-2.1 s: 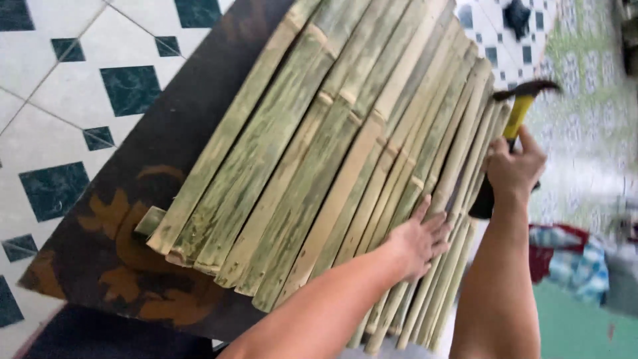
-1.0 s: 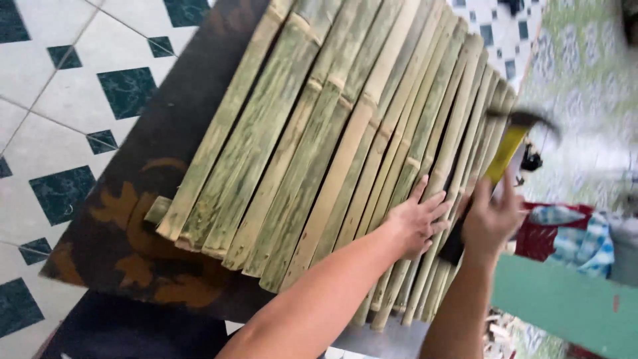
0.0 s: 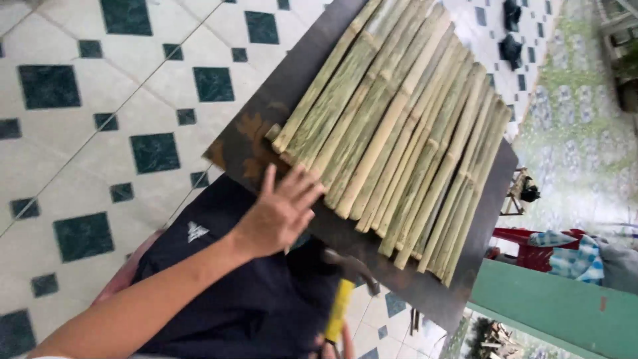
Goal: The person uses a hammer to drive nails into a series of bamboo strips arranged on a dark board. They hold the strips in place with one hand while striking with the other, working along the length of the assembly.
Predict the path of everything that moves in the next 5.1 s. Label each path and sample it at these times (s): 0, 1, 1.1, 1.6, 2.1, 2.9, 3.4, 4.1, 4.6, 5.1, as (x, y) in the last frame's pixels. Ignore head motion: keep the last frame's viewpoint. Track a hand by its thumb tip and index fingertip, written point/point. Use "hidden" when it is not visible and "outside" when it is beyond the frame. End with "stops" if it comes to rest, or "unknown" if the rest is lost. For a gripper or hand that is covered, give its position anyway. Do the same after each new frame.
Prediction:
claw hammer with yellow and black handle: (333, 332) (305, 326) (310, 321) (310, 303) (310, 304) (314, 306) (314, 304) (315, 309) (314, 306) (333, 315)
left hand: (311, 215)/(323, 188) (251, 206)/(265, 200) (249, 209)/(265, 204) (245, 226)/(261, 222) (244, 228)/(257, 222) (247, 225)/(260, 223) (248, 225)/(258, 200) (271, 194)/(235, 175) (263, 189)/(244, 161) (237, 179)/(217, 192)
right hand: (329, 343)/(346, 325) (297, 343)/(318, 310) (300, 337)/(321, 303) (298, 306)/(306, 286) (298, 308)/(304, 284) (300, 310)/(306, 285) (298, 308)/(303, 284) (295, 312)/(301, 292) (296, 306)/(295, 296) (317, 318)/(318, 316)

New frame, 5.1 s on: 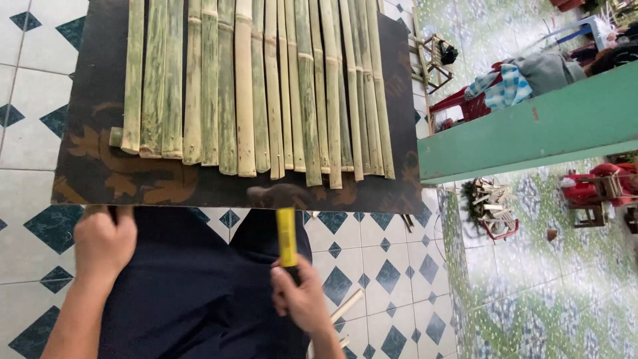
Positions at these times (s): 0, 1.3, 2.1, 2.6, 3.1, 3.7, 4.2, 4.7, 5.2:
claw hammer with yellow and black handle: (288, 259) (401, 204) (391, 203) (388, 205) (302, 219) (163, 188) (157, 193) (152, 194) (168, 196)
left hand: (127, 201)/(123, 225) (275, 125)/(274, 101) (267, 126)/(266, 98) (184, 104)/(176, 73) (112, 80)/(114, 60) (43, 110)/(89, 150) (34, 111)/(76, 147) (45, 110)/(81, 147) (46, 112)/(87, 147)
right hand: (275, 271)/(276, 269) (390, 209)/(405, 192) (382, 208)/(396, 189) (382, 212)/(397, 191) (297, 231)/(312, 199) (164, 199)/(152, 163) (160, 203)/(142, 172) (156, 207)/(143, 174) (172, 209)/(158, 176)

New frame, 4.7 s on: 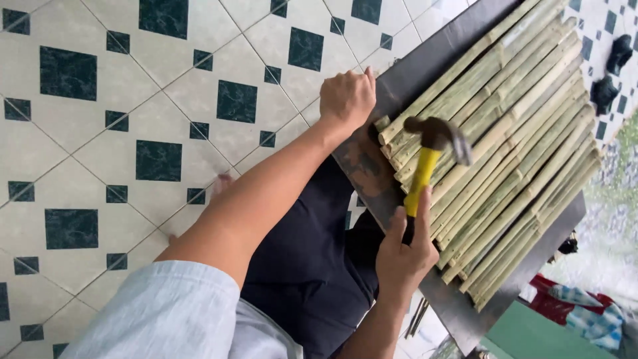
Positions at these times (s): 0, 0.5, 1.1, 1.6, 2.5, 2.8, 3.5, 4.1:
claw hammer with yellow and black handle: (413, 204) (405, 207) (413, 206) (415, 205) (403, 212) (405, 213) (413, 225) (413, 231)
right hand: (401, 211)/(428, 191) (393, 213)/(421, 194) (402, 212)/(432, 191) (403, 210)/(434, 192) (392, 217)/(417, 197) (391, 219)/(419, 201) (399, 231)/(431, 217) (401, 237)/(429, 220)

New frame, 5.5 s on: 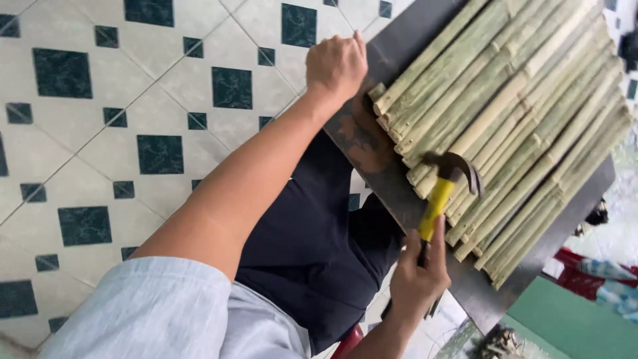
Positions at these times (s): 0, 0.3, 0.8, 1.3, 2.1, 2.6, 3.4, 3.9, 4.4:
claw hammer with yellow and black handle: (427, 229) (423, 228) (432, 237) (427, 243) (440, 258) (438, 261) (444, 258) (442, 262) (437, 260)
right hand: (413, 236)/(445, 218) (410, 233)/(440, 216) (417, 243)/(454, 227) (415, 247)/(445, 234) (428, 261)/(460, 249) (424, 265)/(456, 254) (430, 263)/(463, 251) (426, 264)/(461, 254) (424, 264)/(457, 253)

